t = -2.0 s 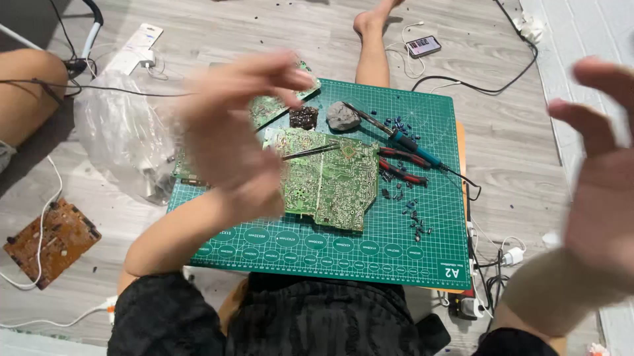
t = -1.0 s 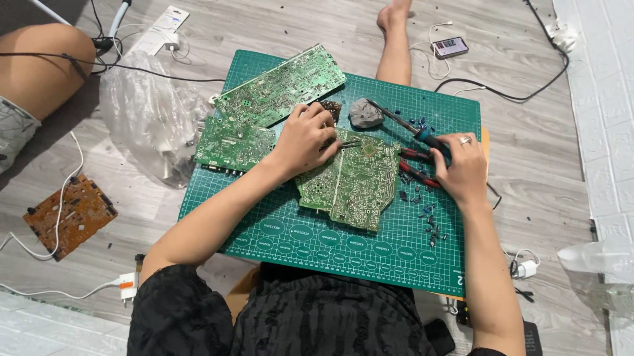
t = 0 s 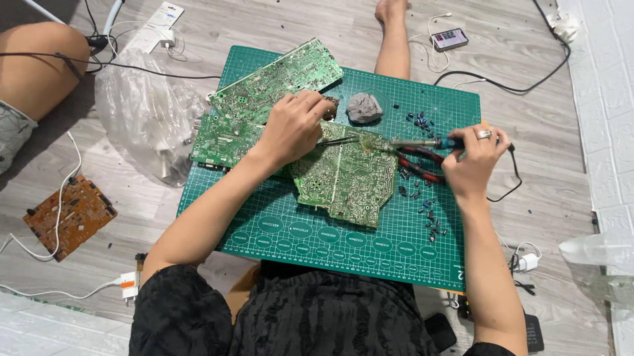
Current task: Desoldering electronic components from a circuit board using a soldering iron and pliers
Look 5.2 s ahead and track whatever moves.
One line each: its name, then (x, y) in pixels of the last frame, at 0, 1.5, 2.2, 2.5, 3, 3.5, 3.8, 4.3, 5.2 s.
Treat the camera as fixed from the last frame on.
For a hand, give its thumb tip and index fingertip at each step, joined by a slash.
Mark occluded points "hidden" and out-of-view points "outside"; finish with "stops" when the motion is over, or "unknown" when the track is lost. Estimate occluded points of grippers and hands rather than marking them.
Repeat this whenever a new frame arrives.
left hand: (318, 111)/(328, 109) (335, 143)/(331, 139) (336, 142)/(328, 139) (336, 139)/(329, 136) (336, 146)/(331, 143) (337, 139)/(329, 137) (336, 137)/(327, 137) (336, 150)/(330, 146) (337, 144)/(328, 144)
right hand: (459, 149)/(449, 138) (456, 149)/(440, 140) (455, 149)/(439, 143) (455, 152)/(440, 143) (456, 153)/(440, 145) (454, 151)/(438, 141) (452, 152)/(437, 144) stops

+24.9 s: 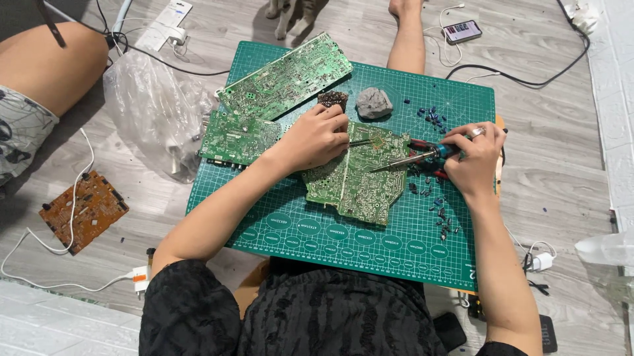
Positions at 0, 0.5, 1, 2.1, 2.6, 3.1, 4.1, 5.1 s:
right hand: (459, 152)/(443, 145) (459, 151)/(441, 143) (458, 148)/(440, 136) (460, 144)/(442, 129) (461, 143)/(443, 128) (462, 142)/(443, 128) stops

